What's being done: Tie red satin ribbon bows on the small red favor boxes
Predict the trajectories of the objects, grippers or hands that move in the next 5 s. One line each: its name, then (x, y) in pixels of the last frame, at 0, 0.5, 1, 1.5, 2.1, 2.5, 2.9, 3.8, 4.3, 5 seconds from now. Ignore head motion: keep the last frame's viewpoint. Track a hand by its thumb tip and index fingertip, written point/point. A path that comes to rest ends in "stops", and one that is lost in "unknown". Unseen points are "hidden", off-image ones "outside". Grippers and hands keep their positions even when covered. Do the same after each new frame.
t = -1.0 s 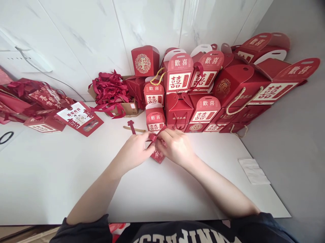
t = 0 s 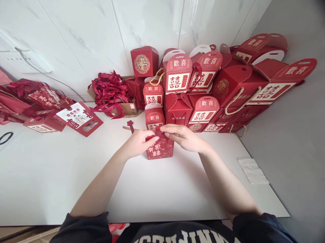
left hand: (158, 139)/(151, 145) (157, 139)/(153, 145) (157, 139)/(158, 140) (156, 139)/(159, 139) (157, 139)/(158, 139) (156, 139)/(158, 140) (157, 140)/(158, 140) (160, 142)/(158, 140) (154, 142)/(153, 141) (159, 148)/(160, 145)
right hand: (167, 134)/(156, 132) (162, 137)/(164, 136) (164, 138)/(162, 138) (164, 140)/(162, 138) (163, 141)/(162, 138) (164, 141)/(163, 138) (166, 140)/(163, 138) (165, 140)/(160, 135) (163, 140)/(163, 136) (168, 141)/(158, 140)

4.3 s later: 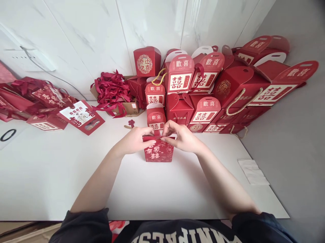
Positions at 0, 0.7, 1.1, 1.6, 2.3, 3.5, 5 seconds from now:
red floral favor box with gold lettering: (158, 149) (159, 150) (127, 156) (91, 141) (52, 125) stops
red favor box with round gold emblem and cord handles: (180, 111) (180, 111) (180, 111) (180, 111) (180, 111) (180, 111) (181, 162)
left hand: (156, 141)/(154, 140) (160, 146)/(161, 144) (120, 154)/(107, 158) unknown
right hand: (164, 139)/(164, 135) (169, 140)/(159, 139) (179, 134)/(173, 135) (181, 133)/(177, 136) (219, 110)/(215, 109) (180, 131)/(169, 128) (185, 170)/(191, 169)

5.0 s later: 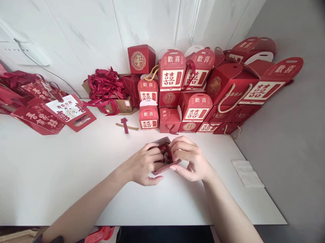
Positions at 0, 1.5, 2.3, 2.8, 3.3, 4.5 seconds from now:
red favor box with round gold emblem and cord handles: (166, 156) (154, 149) stops
short gold ribbon strip: (127, 127) (127, 127) (131, 130) (125, 127) (116, 122) (116, 122)
left hand: (162, 174)/(165, 168) (160, 161)/(154, 135) (132, 131)/(134, 130) (123, 121)/(122, 117) (117, 125)/(118, 124) (125, 128)/(130, 131)
right hand: (172, 166)/(178, 166) (162, 161)/(161, 158) (159, 148)/(155, 137) stops

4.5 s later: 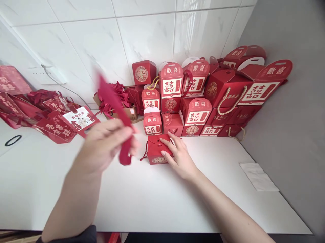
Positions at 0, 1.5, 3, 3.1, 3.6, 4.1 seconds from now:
long red satin ribbon: (120, 115) (194, 194) (192, 191) (192, 192) (184, 178) (171, 172)
left hand: (133, 128)/(136, 132) (157, 154)/(153, 146) (163, 144)/(159, 150) (163, 142)/(160, 147) (156, 131)/(158, 131) (155, 133)/(151, 142)
right hand: (164, 152)/(161, 140) (190, 133)/(188, 143) (164, 156)/(168, 171) (164, 156)/(167, 170) (160, 139)/(161, 140) (157, 132)/(160, 136)

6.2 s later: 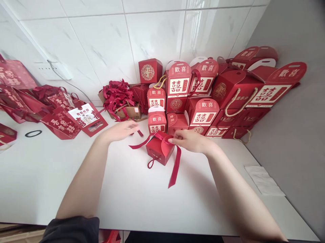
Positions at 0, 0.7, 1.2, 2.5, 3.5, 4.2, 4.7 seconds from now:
red favor box with round gold emblem and cord handles: (160, 148) (160, 148) (160, 148) (160, 148) (160, 148) (172, 156) (171, 154)
long red satin ribbon: (165, 139) (165, 136) (163, 137) (166, 135) (172, 130) (181, 118) (193, 112)
right hand: (169, 140)/(180, 144) (174, 136)/(175, 133) (196, 127)/(196, 131) (167, 127)/(168, 138) (176, 116)/(175, 129) (192, 99)/(188, 116) (214, 90)/(205, 107)

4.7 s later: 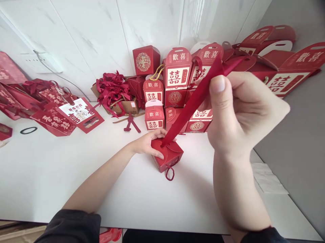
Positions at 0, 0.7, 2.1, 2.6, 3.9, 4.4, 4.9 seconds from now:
red favor box with round gold emblem and cord handles: (167, 154) (167, 154) (167, 155) (167, 157) (168, 160) (168, 159) (174, 154)
long red satin ribbon: (189, 108) (174, 115) (166, 103) (169, 103) (170, 140) (178, 142) (133, 148)
left hand: (164, 159)/(172, 137) (164, 159)/(168, 149) (167, 151)/(172, 148) (168, 149)/(172, 146) (171, 155)/(173, 152) (171, 152)/(174, 151) (171, 148)/(174, 152)
right hand: (218, 78)/(206, 100) (183, 95)/(180, 111) (177, 72)/(175, 93) (177, 66)/(179, 90) (174, 135)/(174, 139) (192, 135)/(191, 137) (145, 156)/(143, 163)

